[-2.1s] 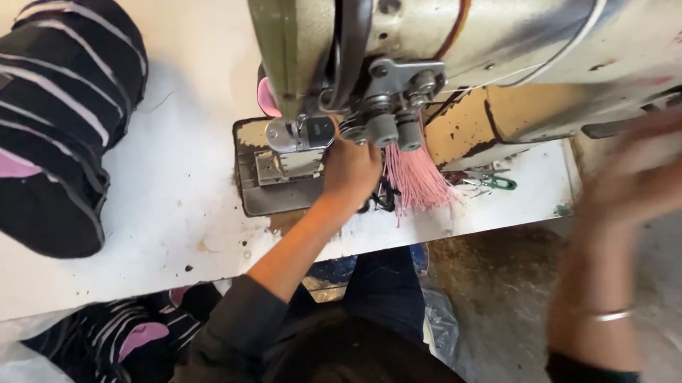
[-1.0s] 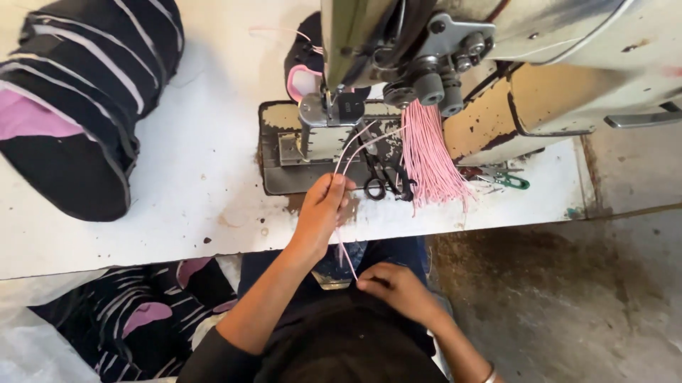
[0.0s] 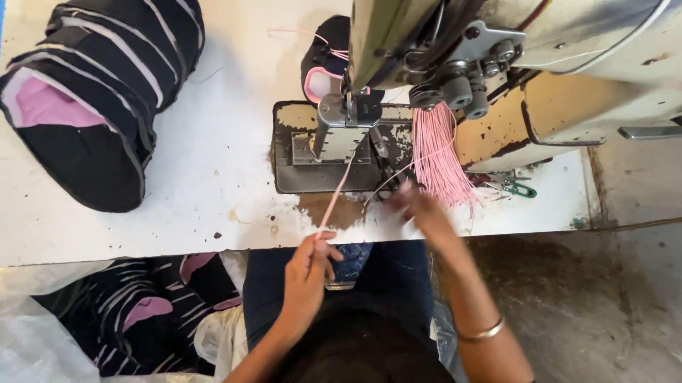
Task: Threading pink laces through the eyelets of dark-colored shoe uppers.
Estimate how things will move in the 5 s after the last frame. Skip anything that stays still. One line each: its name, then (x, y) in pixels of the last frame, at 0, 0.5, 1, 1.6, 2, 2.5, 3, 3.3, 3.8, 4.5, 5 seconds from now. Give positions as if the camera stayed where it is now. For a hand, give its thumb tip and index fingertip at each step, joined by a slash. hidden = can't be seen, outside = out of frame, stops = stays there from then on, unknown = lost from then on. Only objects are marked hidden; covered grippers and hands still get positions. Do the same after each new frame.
dark shoe upper with pink lining: (77, 144) (77, 144) (72, 151) (321, 229) (335, 268) (313, 243) (313, 247) (321, 248) (324, 248) (332, 245) (334, 243)
pink lace: (332, 207) (384, 230) (357, 245) (353, 249) (349, 252) (343, 256) (339, 263) (339, 252) (354, 247) (346, 236) (345, 237)
left hand: (319, 242)/(332, 235) (272, 227)/(263, 214) (144, 132)/(91, 102) (277, 256)/(264, 239) (313, 255)/(300, 219) (317, 245)/(306, 236) (319, 252)/(312, 243) (326, 264)/(314, 232) (317, 265)/(318, 247) (333, 285)/(321, 239) (330, 282)/(320, 239)
right hand: (407, 184)/(395, 199) (391, 197)/(380, 195) (369, 230)/(357, 238) (365, 219)/(361, 227) (361, 258)/(360, 257) (356, 263)/(354, 251) (342, 258)/(343, 248) (341, 249)/(342, 236) (387, 237)/(382, 233) (349, 278)/(349, 266) (345, 279)/(347, 268)

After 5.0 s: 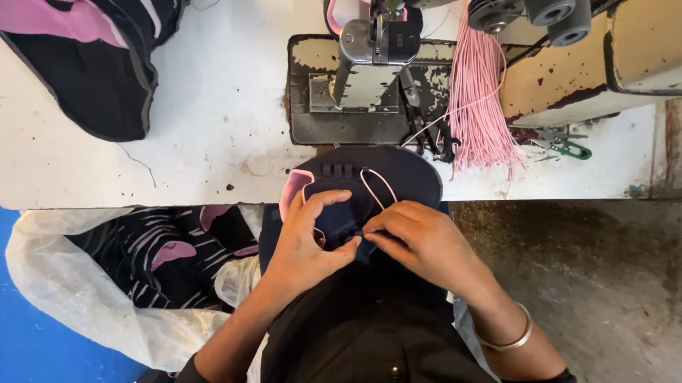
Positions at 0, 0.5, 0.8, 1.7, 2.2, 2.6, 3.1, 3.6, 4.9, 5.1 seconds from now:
dark shoe upper with pink lining: (360, 200) (357, 197) (356, 190) (353, 209) (355, 210) (354, 209) (330, 194) (304, 187) (289, 195) (267, 191)
pink lace: (375, 194) (373, 192) (378, 192) (371, 231) (365, 234) (364, 234) (362, 204) (318, 170) (267, 186) (258, 186)
left hand: (355, 242)/(346, 195) (343, 226)/(342, 192) (351, 219)/(331, 164) (350, 220)/(350, 199) (351, 223)/(351, 204) (352, 228)/(350, 200) (337, 244)/(320, 192) (286, 218)/(293, 203) (261, 244)/(267, 193) (240, 226)/(249, 183)
right hand: (372, 240)/(375, 229) (365, 241)/(358, 224) (372, 222)/(375, 212) (373, 215)/(371, 205) (364, 218)/(367, 205) (361, 219)/(365, 204) (364, 185)/(367, 180) (422, 147)/(427, 140) (267, 252)/(260, 235) (261, 252)/(250, 234)

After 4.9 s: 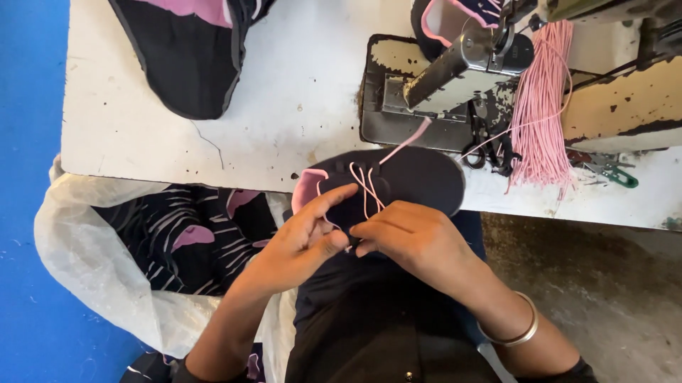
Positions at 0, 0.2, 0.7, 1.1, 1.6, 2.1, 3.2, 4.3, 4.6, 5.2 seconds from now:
dark shoe upper with pink lining: (378, 197) (364, 191) (356, 205) (373, 236) (391, 265) (405, 276) (496, 246) (506, 102) (512, 82) (517, 81)
pink lace: (370, 186) (361, 185) (371, 218) (367, 253) (387, 274) (404, 269) (511, 222) (535, 55) (546, 38) (547, 30)
left hand: (349, 242)/(352, 192) (333, 223)/(336, 180) (346, 230)/(333, 200) (350, 231)/(346, 210) (365, 262)/(363, 216) (376, 255)/(373, 234) (468, 190)/(466, 172) (482, 35)/(480, 26) (491, 22)/(491, 15) (490, 19)/(490, 14)
right hand: (363, 251)/(360, 233) (356, 250)/(351, 232) (379, 217)/(378, 206) (368, 239)/(362, 225) (377, 255)/(373, 217) (399, 243)/(398, 213) (480, 185)/(488, 174) (643, 65)/outside unknown

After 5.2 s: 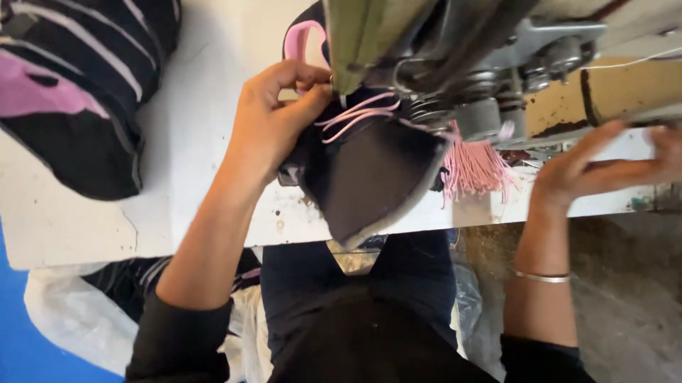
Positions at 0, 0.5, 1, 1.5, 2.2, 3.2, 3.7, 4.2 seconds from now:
dark shoe upper with pink lining: (360, 154) (366, 145) (369, 139) (372, 141) (372, 141) (381, 164) (404, 165) hidden
dark shoe upper with pink lining and lace: hidden hidden hidden (321, 6) outside hidden hidden hidden
pink lace: (360, 115) (370, 116) (371, 112) (377, 107) (377, 107) (372, 126) (388, 120) hidden
black-handled scissors: hidden hidden hidden (422, 172) (459, 165) hidden hidden (414, 152)
left hand: (327, 97)/(331, 88) (331, 95)/(334, 88) (334, 85)/(338, 83) (339, 1)/outside (358, 5)/outside (368, 157)/(301, 74) (382, 159)/(304, 90) (464, 122)/(462, 100)
right hand: (629, 127)/(673, 128) (460, 153)/(461, 153) (483, 129)/(484, 114) (413, 176)/(426, 158) (479, 162)/(434, 172) (658, 231)/(672, 212) (667, 220)/(678, 209) outside

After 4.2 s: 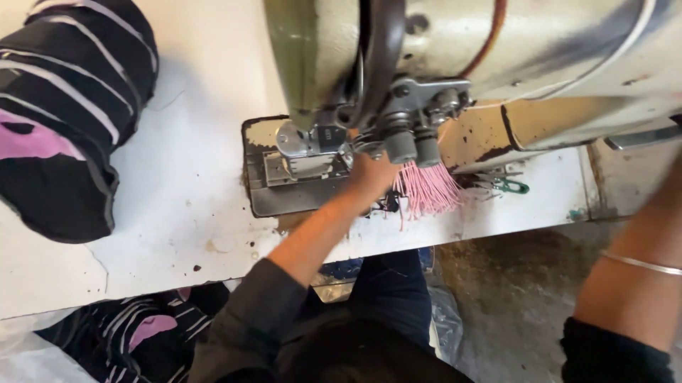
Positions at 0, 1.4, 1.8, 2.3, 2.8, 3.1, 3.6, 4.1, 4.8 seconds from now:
dark shoe upper with pink lining: (48, 172) (48, 172) (18, 185) (163, 225) (298, 249) (306, 285) (282, 288) (284, 296) (291, 303)
pink lace: hidden (415, 175) (409, 229) (374, 285) (361, 289) (352, 292) (335, 298) (307, 306) (334, 317)
black-handled scissors: (368, 181) (340, 218) stops
left hand: (407, 152)/(403, 133) (305, 238)/(304, 226) (99, 171)/(40, 141) (180, 244)/(151, 211) (247, 309)/(202, 289) (287, 292)/(284, 259) (277, 295)/(269, 284) (287, 311)/(282, 301) (292, 319)/(277, 272)
right hand: (635, 179)/(647, 166) (398, 188)/(390, 179) (418, 234)/(414, 225) (340, 315)/(336, 323) (350, 253)/(352, 251) (332, 293)/(332, 290) (344, 298)/(342, 286) (314, 316)/(311, 303) (329, 311)/(314, 295)

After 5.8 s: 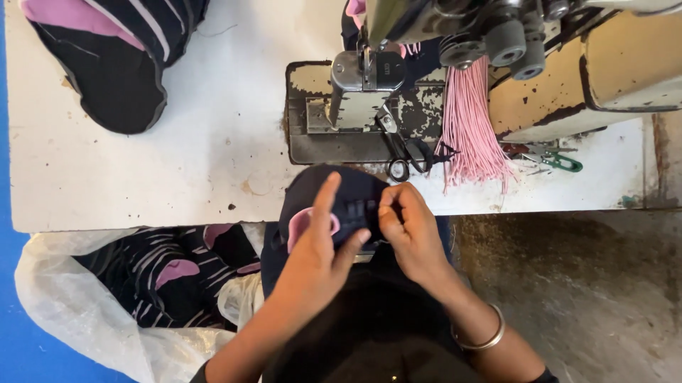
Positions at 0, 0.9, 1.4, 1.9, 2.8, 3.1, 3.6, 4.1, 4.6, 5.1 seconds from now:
dark shoe upper with pink lining: (336, 213) (339, 248) (346, 250) (351, 249) (362, 233) (367, 235) (368, 233) (355, 224) (346, 252) (357, 265)
pink lace: (378, 236) (371, 232) (366, 230) (370, 234) (376, 223) (378, 219) (374, 217) (370, 215) (375, 268) (387, 271)
left hand: (365, 237)/(331, 178) (338, 249)/(341, 237) (363, 291)/(362, 236) (368, 291)/(358, 233) (365, 277)/(354, 221) (347, 245)/(342, 217) (334, 228)/(332, 213) (348, 237)/(336, 209) (359, 275)/(347, 222) (366, 282)/(361, 247)
right hand: (382, 211)/(387, 206) (382, 251)/(376, 243) (383, 248)/(376, 242) (393, 252)/(388, 243) (380, 276)/(378, 265) (375, 278)/(372, 266) (380, 275)/(363, 257) (367, 256)/(375, 246) (398, 233)/(397, 224) (420, 206)/(412, 208)

